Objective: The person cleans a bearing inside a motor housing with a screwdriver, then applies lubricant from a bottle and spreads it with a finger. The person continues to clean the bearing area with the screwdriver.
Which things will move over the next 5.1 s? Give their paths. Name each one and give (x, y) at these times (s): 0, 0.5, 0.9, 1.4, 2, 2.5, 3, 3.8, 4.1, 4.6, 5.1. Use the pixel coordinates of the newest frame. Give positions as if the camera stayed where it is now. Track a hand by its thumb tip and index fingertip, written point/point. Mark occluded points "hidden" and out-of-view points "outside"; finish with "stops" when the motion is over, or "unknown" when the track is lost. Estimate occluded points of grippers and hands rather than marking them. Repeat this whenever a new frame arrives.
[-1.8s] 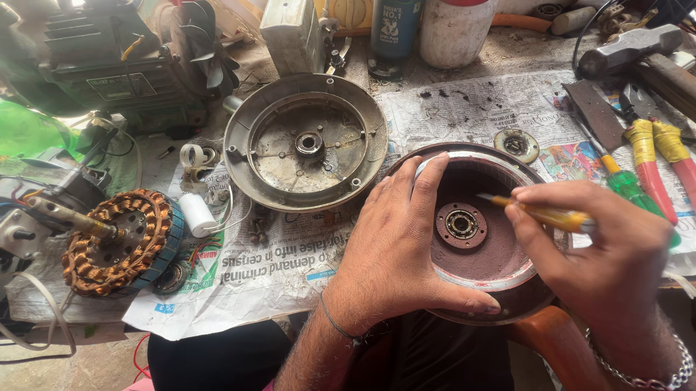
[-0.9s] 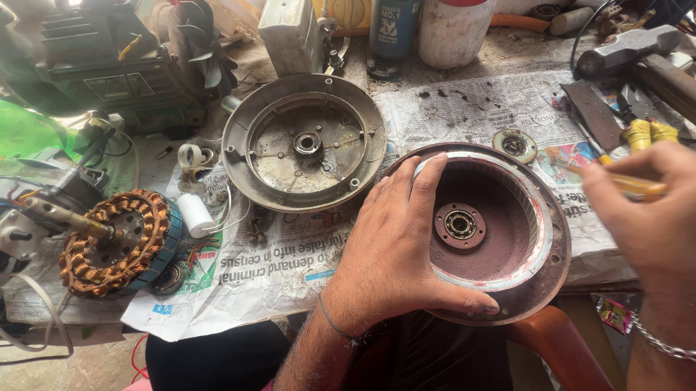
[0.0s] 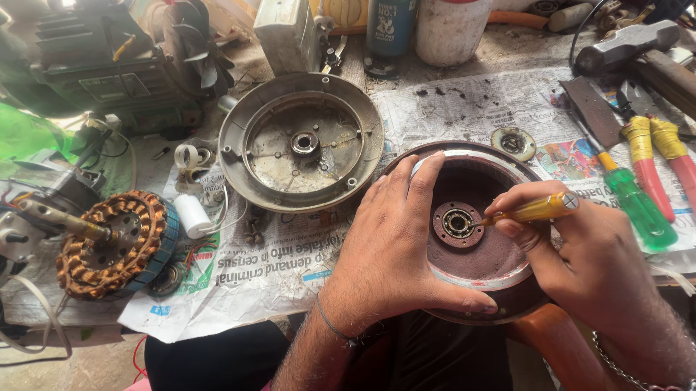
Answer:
small yellow-handled screwdriver: (524, 213) (527, 214) (501, 192) (541, 261) (535, 260) (539, 241) (544, 221) (545, 220) (542, 222) (536, 209) (533, 208)
right hand: (509, 225)/(504, 206) (506, 222)/(510, 200) (485, 213)/(489, 197) (508, 264)/(503, 245) (517, 260)/(516, 240) (517, 241)/(515, 225) (520, 231)/(505, 216) (528, 226)/(513, 211) (522, 237)/(509, 218) (511, 218)/(503, 211) (506, 223)/(501, 215)

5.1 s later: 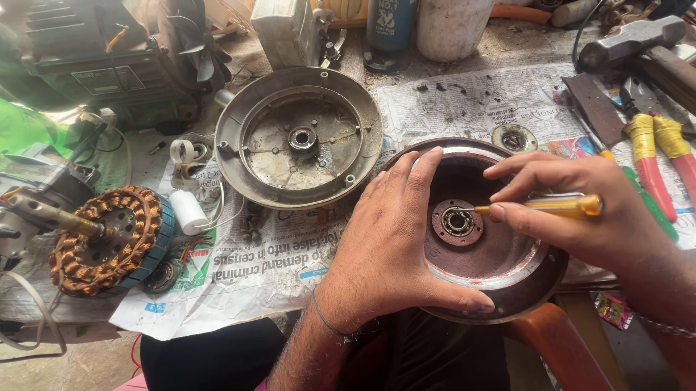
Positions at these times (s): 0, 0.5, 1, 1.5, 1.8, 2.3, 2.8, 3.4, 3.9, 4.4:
small yellow-handled screwdriver: (533, 206) (529, 189) (508, 179) (497, 182) (523, 207) (526, 190) (535, 190) (599, 165) (569, 120) (563, 144)
right hand: (506, 221)/(501, 213) (498, 207)/(495, 199) (470, 214)/(474, 194) (462, 212)/(464, 200) (488, 241)/(482, 229) (491, 218)/(491, 203) (500, 221)/(502, 210) (526, 183)/(523, 176) (545, 123)/(552, 97) (557, 159)/(549, 123)

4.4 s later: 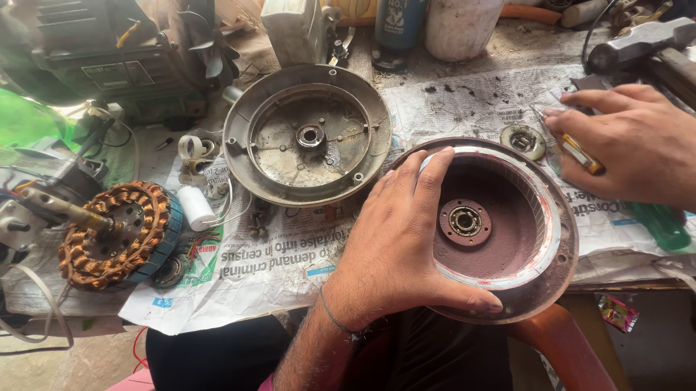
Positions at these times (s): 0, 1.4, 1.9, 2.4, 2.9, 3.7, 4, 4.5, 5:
small yellow-handled screwdriver: (570, 146) (570, 214) (525, 183) (478, 161) (472, 155) (472, 163) (454, 182) (462, 196) (585, 102)
left hand: (495, 313)/(442, 151) (487, 312)/(441, 149) (491, 314)/(443, 150) (492, 314)/(445, 149) (490, 310)/(437, 142) (489, 311)/(434, 139) (487, 310)/(431, 145) (484, 310)/(430, 146) (486, 310)/(426, 148)
right hand: (563, 161)/(556, 125) (549, 228)/(569, 200) (501, 201)/(529, 158) (460, 176)/(473, 141) (454, 161)/(458, 124) (468, 179)/(463, 114) (479, 193)/(438, 133) (469, 214)/(438, 160) (558, 110)/(582, 87)

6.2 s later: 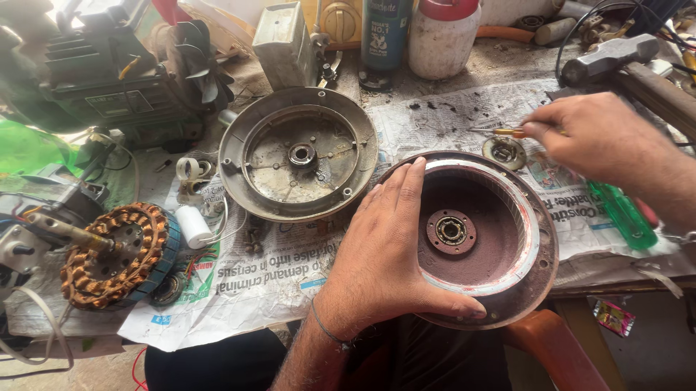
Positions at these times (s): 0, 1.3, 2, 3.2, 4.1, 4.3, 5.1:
small yellow-handled screwdriver: (524, 131) (532, 140) (541, 143) stops
blue oil bottle: (386, 26) (386, 26) (386, 26) outside outside (550, 64) (587, 131)
round maroon motor housing with bearing: (464, 239) (464, 241) (460, 244) (462, 243) (452, 247) (453, 245) (459, 243)
left hand: (478, 318)/(415, 161) (474, 317)/(415, 160) (466, 321)/(408, 169) (464, 312)/(414, 169) (454, 320)/(399, 172) (457, 314)/(402, 166) (465, 315)/(411, 165)
right hand: (533, 135)/(529, 127) (519, 135)/(541, 134) outside outside (428, 78)/outside (488, 133)/(504, 64) (520, 185)/(539, 127)

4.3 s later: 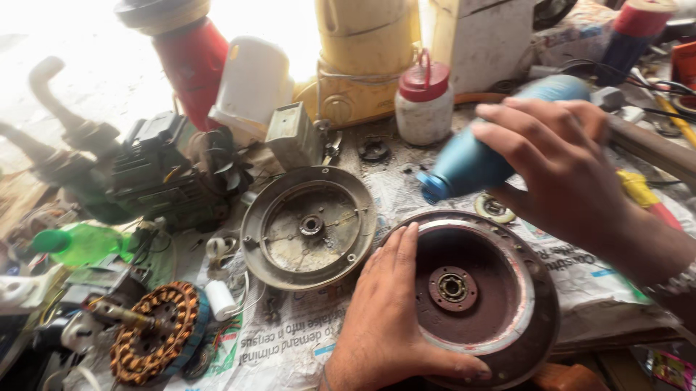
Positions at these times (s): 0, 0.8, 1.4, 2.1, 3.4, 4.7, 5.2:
blue oil bottle: (506, 136) (561, 184) (581, 190) (568, 202) (563, 205) (561, 201) (571, 200)
left hand: (480, 372)/(406, 223) (489, 372)/(414, 221) (489, 382)/(411, 216) (497, 386)/(415, 215) stops
right hand: (484, 184)/(480, 128) (525, 230)/(528, 177) (573, 237)/(544, 202) (567, 237)/(535, 216) (558, 268)/(518, 230) (556, 239)/(524, 215) (563, 242)/(538, 212)

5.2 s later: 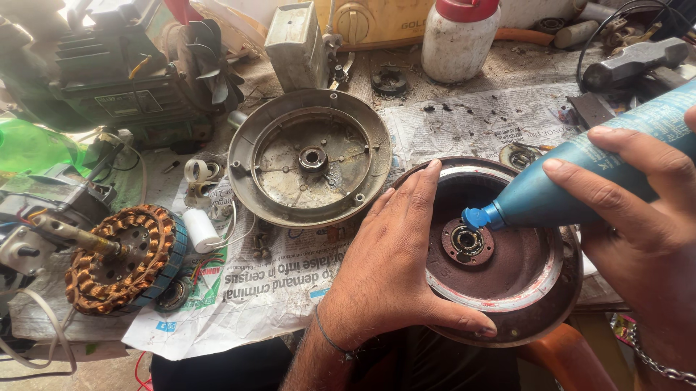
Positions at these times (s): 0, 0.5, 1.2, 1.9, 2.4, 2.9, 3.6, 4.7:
blue oil bottle: (606, 163) (614, 168) (665, 70) hidden hidden (401, 37) stops
right hand: (569, 209)/(559, 175) (591, 203)/(575, 171) (599, 108)/(596, 90) unknown

